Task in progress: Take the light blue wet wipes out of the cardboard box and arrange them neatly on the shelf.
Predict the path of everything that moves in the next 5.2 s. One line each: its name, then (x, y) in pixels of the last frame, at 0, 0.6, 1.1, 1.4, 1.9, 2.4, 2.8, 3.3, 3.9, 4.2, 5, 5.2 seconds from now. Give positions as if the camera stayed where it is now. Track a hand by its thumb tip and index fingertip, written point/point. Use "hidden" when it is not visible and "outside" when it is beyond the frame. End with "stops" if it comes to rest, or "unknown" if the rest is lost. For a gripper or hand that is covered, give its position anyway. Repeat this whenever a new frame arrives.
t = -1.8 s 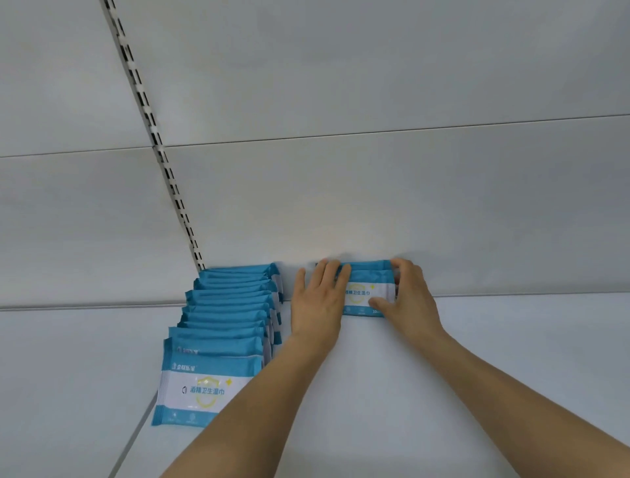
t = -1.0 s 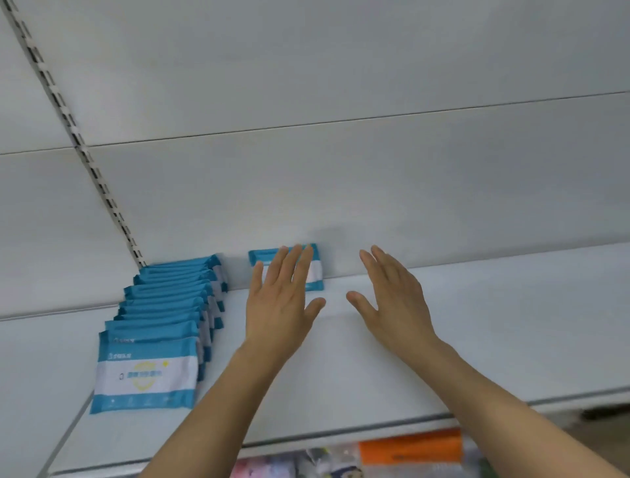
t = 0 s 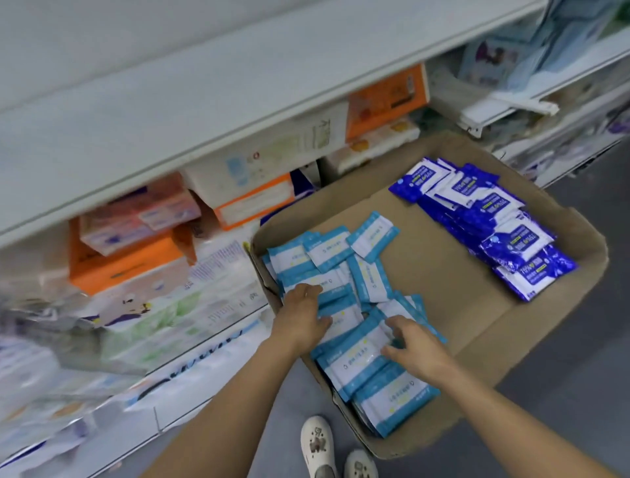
light blue wet wipes pack: (356, 355) (356, 357) (364, 311) (354, 297) (219, 247) outside outside outside outside outside hidden hidden
light blue wet wipes pack: (323, 284) (325, 291) (315, 291) (306, 278) (157, 223) outside outside outside outside outside outside outside
left hand: (331, 314)/(319, 283) (328, 298)/(309, 286) (310, 294)/(309, 285) (303, 285)/(303, 278) (156, 269)/(143, 240) outside outside outside outside outside outside outside
right hand: (382, 349)/(387, 322) (362, 351)/(364, 344) (376, 295)/(373, 293) (368, 274)/(366, 275) (225, 231)/(225, 229) outside outside outside outside outside outside outside

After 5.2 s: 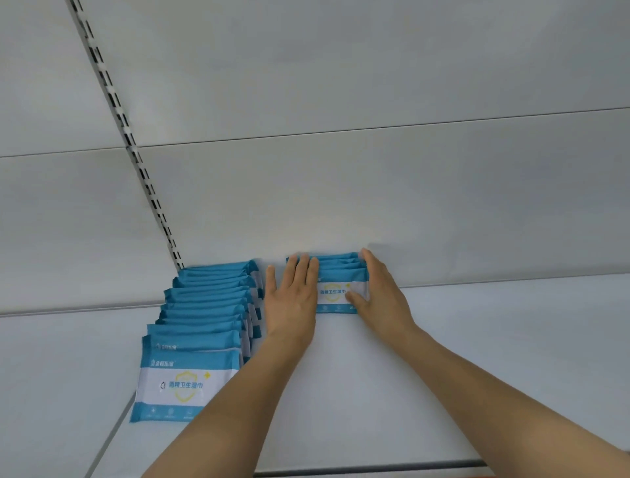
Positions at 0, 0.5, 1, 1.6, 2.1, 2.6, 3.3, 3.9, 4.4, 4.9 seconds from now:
left hand: (302, 295)/(310, 249) (427, 376)/(414, 334) outside outside outside outside outside outside outside (423, 460)/(413, 434)
right hand: (349, 290)/(364, 247) (476, 389)/(471, 348) outside outside outside outside outside outside outside (435, 462)/(438, 405)

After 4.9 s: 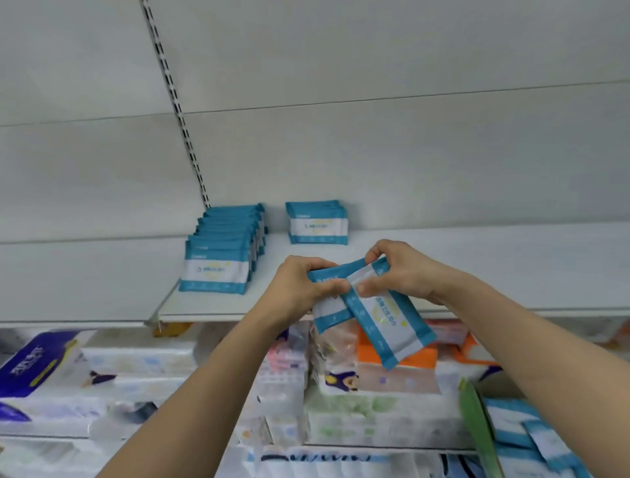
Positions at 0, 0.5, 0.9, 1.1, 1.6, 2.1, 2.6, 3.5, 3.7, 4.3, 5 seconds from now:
light blue wet wipes pack: (389, 313) (316, 220) (310, 226) (309, 226) (311, 217) hidden hidden hidden hidden hidden hidden
light blue wet wipes pack: (335, 294) (267, 226) (253, 217) (251, 217) (303, 246) (320, 233) (316, 230) stops
left hand: (345, 281)/(342, 271) (260, 215)/(258, 213) (237, 206)/(239, 204) (237, 205)/(237, 203) (298, 235)/(299, 230) (306, 239)/(313, 205) (307, 235)/(311, 199) outside/(491, 458) outside outside outside
right hand: (355, 288)/(363, 264) (334, 237)/(337, 230) (327, 228)/(333, 217) (327, 228)/(343, 213) (347, 227)/(353, 230) (328, 246)/(342, 223) (346, 242)/(359, 217) outside outside outside outside

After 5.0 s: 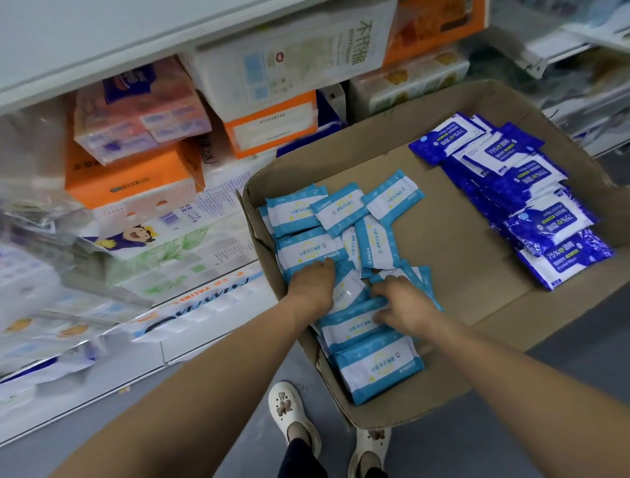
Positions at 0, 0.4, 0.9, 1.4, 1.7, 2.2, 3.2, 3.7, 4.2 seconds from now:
light blue wet wipes pack: (352, 325) (362, 320) (390, 311) (84, 172) outside outside outside hidden hidden
light blue wet wipes pack: (343, 289) (354, 287) (341, 270) outside outside outside outside outside outside
left hand: (327, 299)/(328, 267) (346, 303)/(335, 284) (345, 259)/(344, 256) (150, 155)/(137, 152) outside outside outside outside outside
right hand: (373, 315)/(369, 293) (376, 315)/(381, 305) (372, 260)/(378, 249) (203, 164)/(211, 175) outside/(13, 9) outside outside outside outside

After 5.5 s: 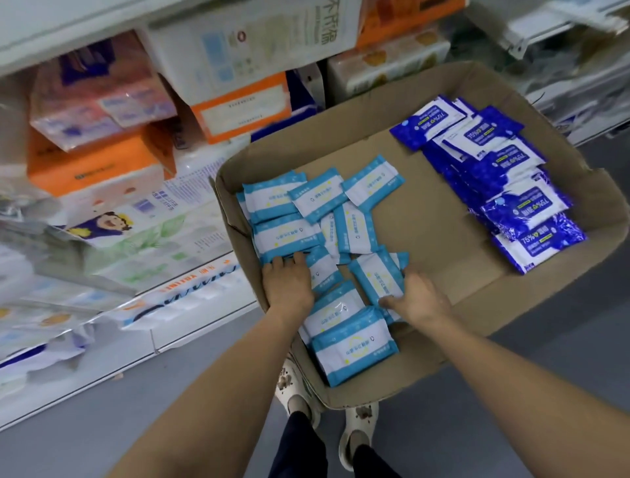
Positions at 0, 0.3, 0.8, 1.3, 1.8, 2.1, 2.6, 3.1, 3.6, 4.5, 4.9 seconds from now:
light blue wet wipes pack: (381, 281) (385, 287) (307, 209) hidden outside outside hidden hidden hidden hidden hidden
light blue wet wipes pack: (319, 269) (318, 266) (215, 253) outside outside outside outside outside outside outside outside
left hand: (310, 285)/(298, 258) (311, 275)/(299, 264) (241, 238)/(239, 228) outside outside outside outside outside outside (222, 233)/(229, 220) (290, 243)/(285, 218)
right hand: (381, 300)/(402, 281) (389, 293)/(397, 286) (312, 222)/(306, 201) outside outside outside outside outside outside (292, 181)/(288, 179) (355, 237)/(368, 230)

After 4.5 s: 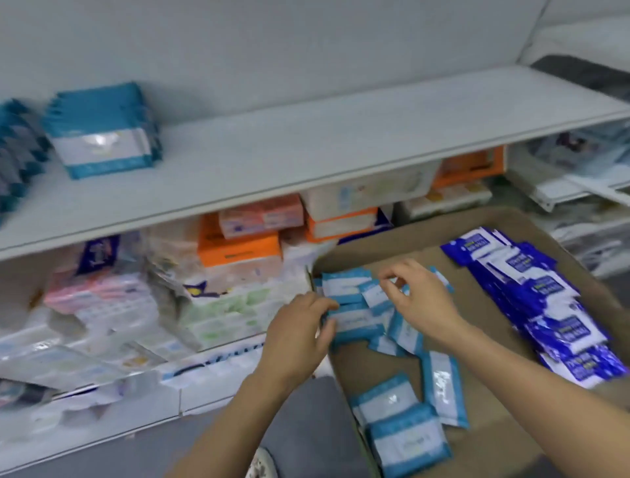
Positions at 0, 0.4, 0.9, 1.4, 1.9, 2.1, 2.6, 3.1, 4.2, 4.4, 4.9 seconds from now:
light blue wet wipes pack: (406, 330) (406, 330) (411, 330) (414, 308) (322, 251) (239, 214) (125, 163) (123, 150) hidden hidden hidden
light blue wet wipes pack: (352, 321) (352, 321) (364, 332) (345, 320) (234, 265) (153, 242) (62, 204) (59, 188) (136, 164) (136, 164) (118, 160)
left hand: (340, 320)/(342, 310) (361, 332)/(357, 310) (364, 336)/(352, 323) (352, 313)/(348, 303) (236, 265)/(236, 256) (137, 241)/(143, 235) outside/(7, 192) outside/(1, 171) (101, 185)/(83, 148) (102, 186)/(84, 148) (229, 246)/(234, 227)
right hand: (389, 289)/(385, 287) (416, 337)/(426, 332) (407, 325)/(413, 326) (412, 316)/(412, 315) (322, 262)/(315, 264) (241, 224)/(242, 223) (129, 174)/(129, 154) (128, 158)/(158, 148) (134, 158)/(111, 129) (124, 152)/(100, 116) (282, 215)/(272, 198)

